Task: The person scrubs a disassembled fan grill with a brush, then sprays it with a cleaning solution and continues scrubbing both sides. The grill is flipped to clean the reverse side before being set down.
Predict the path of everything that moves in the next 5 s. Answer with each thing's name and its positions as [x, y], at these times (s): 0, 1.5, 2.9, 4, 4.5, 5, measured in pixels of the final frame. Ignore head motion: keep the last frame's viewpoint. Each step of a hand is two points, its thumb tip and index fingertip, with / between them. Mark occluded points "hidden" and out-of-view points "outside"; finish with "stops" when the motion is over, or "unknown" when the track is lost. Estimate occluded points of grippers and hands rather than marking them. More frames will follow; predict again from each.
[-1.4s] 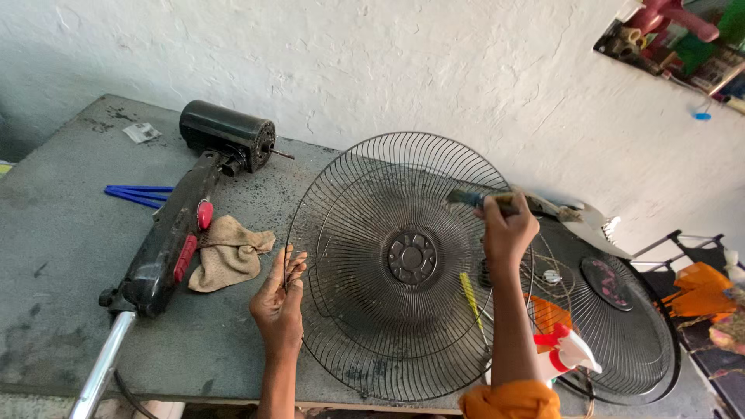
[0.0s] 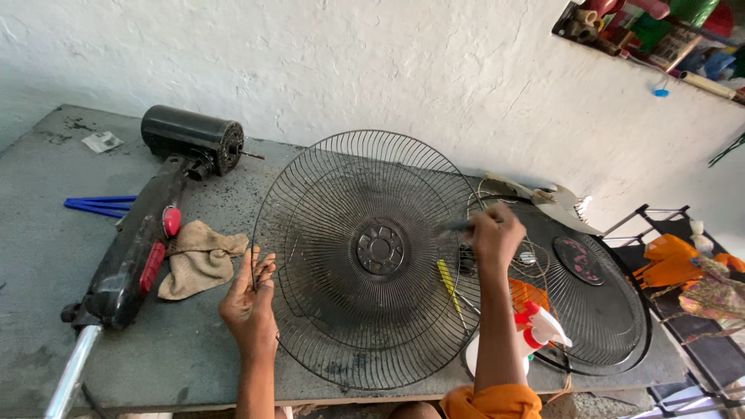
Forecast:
black wire fan grill with open hub: [380, 249] [311, 218] [336, 248] [236, 183] [239, 182] [260, 182]
small paintbrush with dark handle: [468, 228] [455, 401] [470, 402] [385, 261] [393, 236] [393, 235]
left hand: [270, 280]/[249, 250] [200, 312]/[149, 275] [241, 360]/[203, 343] [103, 334]/outside [125, 306]/[36, 288] [161, 292]/[134, 257]
right hand: [477, 216]/[471, 220] [482, 418]/[475, 416] [488, 415]/[485, 415] [385, 251]/[389, 254] [394, 227]/[396, 234] [395, 224]/[397, 222]

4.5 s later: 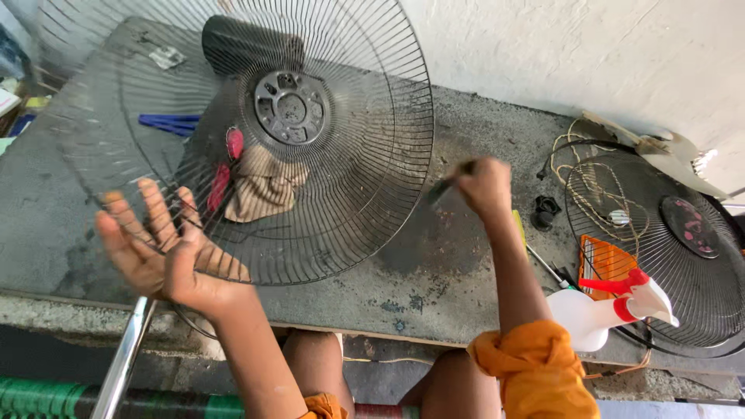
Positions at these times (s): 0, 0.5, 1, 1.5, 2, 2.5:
black wire fan grill with open hub: [290, 108] [312, 110] [343, 100] [349, 102] [364, 89] [382, 120]
small paintbrush with dark handle: [454, 179] [456, 178] [457, 176] [457, 204] [477, 283] [556, 336]
left hand: [182, 240]/[99, 215] [216, 226]/[187, 188] [249, 211]/[236, 170] [252, 206]/[244, 174] [253, 206]/[256, 170] [262, 261]/[222, 217]
right hand: [457, 169]/[458, 177] [460, 166]/[462, 163] [445, 181]/[451, 175] [453, 204]/[458, 195] [494, 288]/[492, 281] [588, 341]/[568, 334]

